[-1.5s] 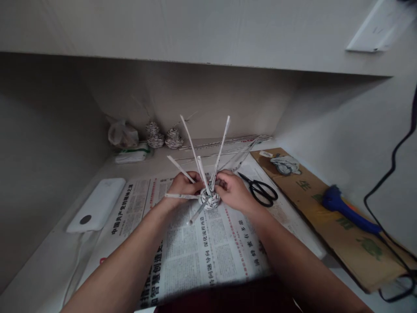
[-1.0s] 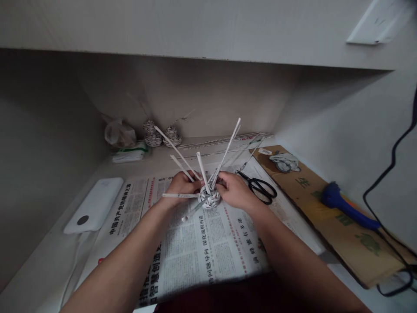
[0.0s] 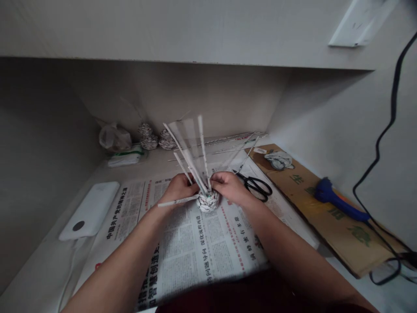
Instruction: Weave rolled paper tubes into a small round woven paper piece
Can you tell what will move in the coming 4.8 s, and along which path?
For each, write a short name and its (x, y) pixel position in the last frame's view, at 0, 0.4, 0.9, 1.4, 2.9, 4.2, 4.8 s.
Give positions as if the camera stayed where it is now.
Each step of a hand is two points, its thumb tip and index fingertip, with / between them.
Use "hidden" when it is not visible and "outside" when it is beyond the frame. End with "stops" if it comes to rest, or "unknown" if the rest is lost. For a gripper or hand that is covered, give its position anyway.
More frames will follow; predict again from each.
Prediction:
right hand: (209, 183)/(208, 185) (210, 185)/(210, 186) (211, 187)/(209, 185) (208, 187)/(208, 185) (210, 179)/(211, 182) (212, 180)/(208, 174) (207, 181)/(209, 177)

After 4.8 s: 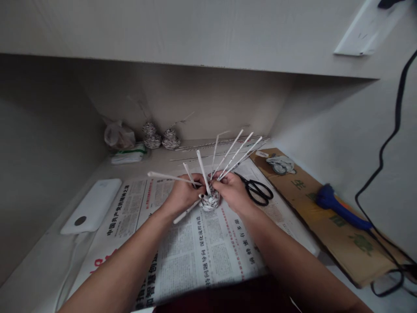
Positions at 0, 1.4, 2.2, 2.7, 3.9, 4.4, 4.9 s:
small round woven newspaper piece with protruding paper tubes: (210, 201) (207, 200) (202, 200) (202, 202) (201, 203) (202, 204) (204, 207)
left hand: (208, 189)/(210, 188) (204, 185)/(202, 186) (200, 186)/(201, 188) (200, 189)/(202, 188) (200, 190)/(201, 187) (203, 191)/(202, 187) (203, 195)/(202, 193)
right hand: (209, 182)/(212, 178) (214, 181)/(214, 186) (223, 182)/(215, 157) (209, 188)/(208, 191) (214, 192)/(207, 195) (210, 187)/(206, 189) (212, 186)/(207, 189)

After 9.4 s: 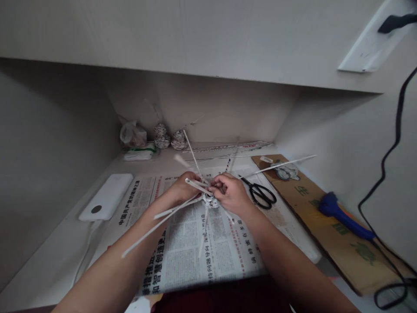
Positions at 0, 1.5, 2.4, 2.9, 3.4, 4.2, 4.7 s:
right hand: (212, 187)/(212, 188) (211, 185)/(213, 186) (217, 172)/(216, 180) (216, 184)/(215, 180) (213, 184)/(215, 180) (211, 188)/(211, 183) (214, 189)/(211, 185)

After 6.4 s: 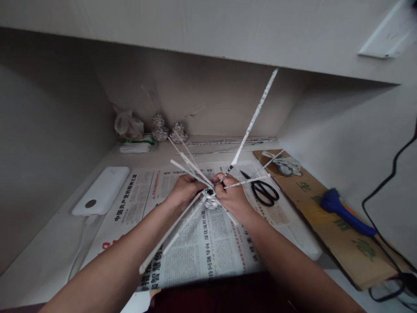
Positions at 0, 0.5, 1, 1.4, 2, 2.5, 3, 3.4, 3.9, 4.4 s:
left hand: (211, 185)/(209, 183) (207, 182)/(206, 183) (204, 177)/(201, 177) (206, 176)/(203, 177) (209, 181)/(208, 179) (206, 179)/(207, 180) (209, 181)/(210, 181) stops
right hand: (219, 184)/(211, 185) (220, 183)/(216, 183) (213, 178)/(215, 181) (212, 178)/(214, 182) (211, 176)/(215, 180) (210, 178)/(215, 182) (213, 176)/(216, 182) (215, 177)/(216, 178) (216, 176)/(216, 178) (213, 179)/(213, 177)

